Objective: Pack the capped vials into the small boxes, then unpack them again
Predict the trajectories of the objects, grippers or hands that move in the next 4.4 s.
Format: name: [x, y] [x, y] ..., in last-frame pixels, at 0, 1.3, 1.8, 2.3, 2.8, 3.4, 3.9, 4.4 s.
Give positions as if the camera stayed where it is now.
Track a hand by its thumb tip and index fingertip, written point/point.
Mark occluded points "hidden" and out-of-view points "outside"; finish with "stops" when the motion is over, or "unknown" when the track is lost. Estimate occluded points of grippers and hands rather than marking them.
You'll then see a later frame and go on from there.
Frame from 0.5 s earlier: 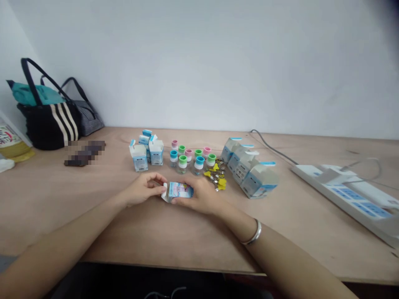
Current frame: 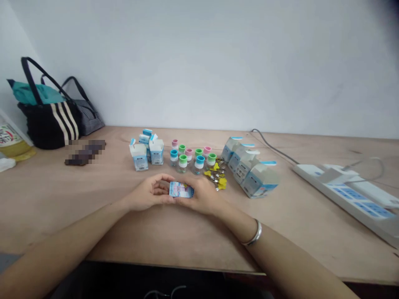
small blue and white carton: [181, 190] [174, 188] [156, 157] [156, 160] [156, 161] [177, 187] [178, 188] [176, 191]
small blue and white carton: [140, 157] [140, 157] [130, 152] [137, 158] stops
blue-capped vial: [199, 164] [199, 164] [199, 164] [199, 164] [199, 164] [199, 164] [200, 164] [191, 163]
left hand: [173, 198]/[174, 181] [165, 193]/[178, 180] [158, 165]/[147, 142] [172, 216]/[180, 185] [155, 166]/[158, 155] [173, 189]/[175, 188] [172, 191]/[170, 180] [171, 195]/[169, 185]
right hand: [173, 199]/[172, 181] [181, 184]/[175, 186] [178, 193]/[178, 189] [175, 205]/[171, 183] [176, 203]/[174, 188] [181, 188]/[175, 175] [198, 164]/[199, 160] [191, 166]/[190, 164]

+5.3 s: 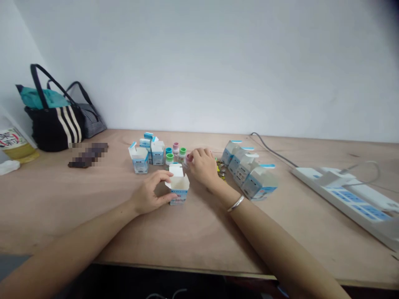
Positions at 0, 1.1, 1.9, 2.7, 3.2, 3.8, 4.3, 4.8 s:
pink-capped vial: [189, 159] [179, 185] stops
metal ring with yellow tag: hidden hidden [208, 177] [180, 175] [182, 177] [186, 184] [187, 184] [186, 188]
left hand: [174, 195]/[169, 182] [174, 195]/[170, 185] [175, 196]/[179, 184] [177, 193]/[179, 185] [177, 194]/[175, 187] [177, 195]/[176, 187] [177, 195]/[177, 187] [177, 196]/[176, 181]
right hand: [190, 160]/[190, 159] [180, 192]/[176, 180] [213, 183]/[216, 181] [184, 179]/[182, 182] [185, 182]/[185, 184] [184, 188]/[182, 181] [184, 191]/[181, 180] [190, 171]/[187, 172]

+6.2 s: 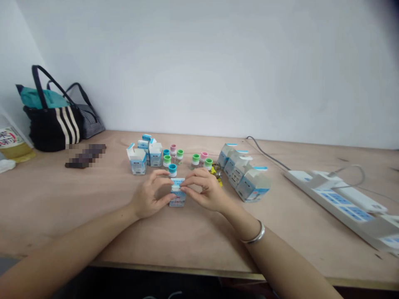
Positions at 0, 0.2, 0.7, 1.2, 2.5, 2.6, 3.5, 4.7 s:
small blue and white carton: [178, 193] [177, 193] [159, 194] [122, 171] stops
small blue and white carton: [138, 161] [138, 161] [138, 161] [138, 161] [178, 190] [178, 190] [178, 192] [180, 190]
blue-capped vial: [173, 171] [173, 171] [173, 171] [173, 171] hidden hidden [193, 166] [179, 178]
left hand: [172, 195]/[172, 183] [172, 195]/[173, 187] [157, 199]/[156, 186] [128, 171]/[125, 152] [170, 194]/[168, 185] [171, 194]/[168, 185] [173, 196]/[171, 185] [174, 192]/[173, 182]
right hand: [183, 187]/[182, 189] [182, 192]/[181, 191] [184, 184]/[181, 182] [182, 186]/[180, 184] [191, 168]/[188, 171] [189, 165]/[184, 165] [193, 167]/[197, 154] [175, 184]/[175, 176]

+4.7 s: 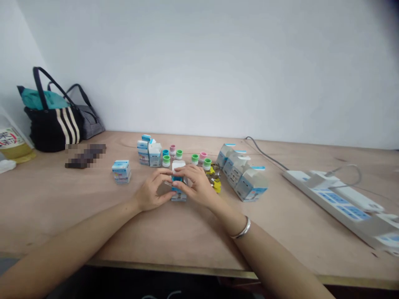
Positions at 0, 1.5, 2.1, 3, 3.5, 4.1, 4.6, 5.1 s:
small blue and white carton: [179, 189] [177, 191] [177, 190] [178, 189] [177, 190] [177, 191] [138, 171] [136, 170]
metal ring with yellow tag: [216, 186] [182, 171] [183, 175] hidden hidden hidden hidden hidden
left hand: [173, 191]/[172, 181] [174, 194]/[175, 184] [174, 194]/[173, 184] [171, 191]/[171, 175] [171, 190]/[169, 178] [177, 194]/[180, 175] [140, 170]/[146, 162] [152, 151]/[153, 145]
right hand: [174, 183]/[174, 176] [187, 172]/[189, 178] [188, 174]/[190, 178] [183, 177]/[182, 165] [181, 182]/[183, 180] [180, 192]/[180, 184] [182, 183]/[183, 185] [179, 189]/[180, 188]

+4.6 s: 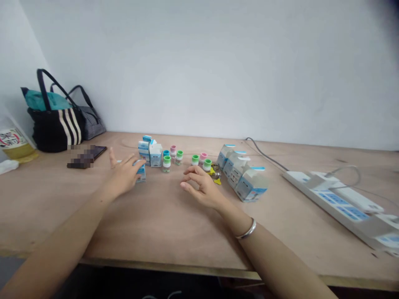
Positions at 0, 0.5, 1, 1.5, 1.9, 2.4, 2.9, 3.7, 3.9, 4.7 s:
small blue and white carton: [156, 155] [157, 156] [165, 166] [179, 185] [174, 185] [175, 185] [176, 188] stops
green-capped vial: [206, 165] [206, 165] [206, 165] [206, 165] [205, 162] [203, 158] [178, 176] [174, 182] stops
metal ring with yellow tag: hidden hidden hidden hidden [208, 193] [208, 193] [208, 193] [208, 193] [206, 192] [179, 179]
left hand: [142, 170]/[147, 163] [153, 151]/[154, 146] [156, 156]/[157, 156] [170, 190]/[168, 181] [169, 187]/[165, 177] [169, 188]/[167, 174] [170, 188]/[168, 171] [170, 188]/[172, 180] stops
right hand: [183, 184]/[184, 185] [180, 189]/[181, 188] [180, 185]/[182, 180] [187, 175]/[189, 169] [201, 167]/[200, 165] [206, 158]/[208, 157] [179, 179]/[181, 176] [204, 180]/[212, 183] [204, 185]/[210, 188] [182, 173]/[184, 177]

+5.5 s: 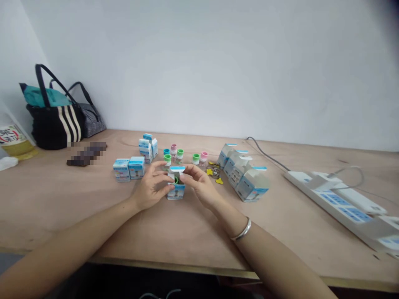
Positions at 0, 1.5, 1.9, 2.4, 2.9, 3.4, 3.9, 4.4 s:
small blue and white carton: [176, 186] [177, 187] [174, 187] [150, 185] [136, 175] stops
small blue and white carton: [146, 150] [146, 150] [146, 150] [146, 150] [146, 150] [147, 153] [177, 181] [180, 186]
left hand: [172, 185]/[171, 180] [172, 188]/[170, 185] [169, 188]/[169, 174] [143, 186]/[156, 175] [142, 176]/[143, 161] [149, 146]/[149, 134] [173, 171]/[182, 154] [180, 185]/[181, 175]
right hand: [181, 176]/[180, 170] [178, 189]/[176, 183] [180, 190]/[177, 171] [177, 194]/[172, 179] [177, 198]/[172, 187] [177, 199]/[173, 189] [184, 174]/[185, 164] [188, 173]/[188, 168]

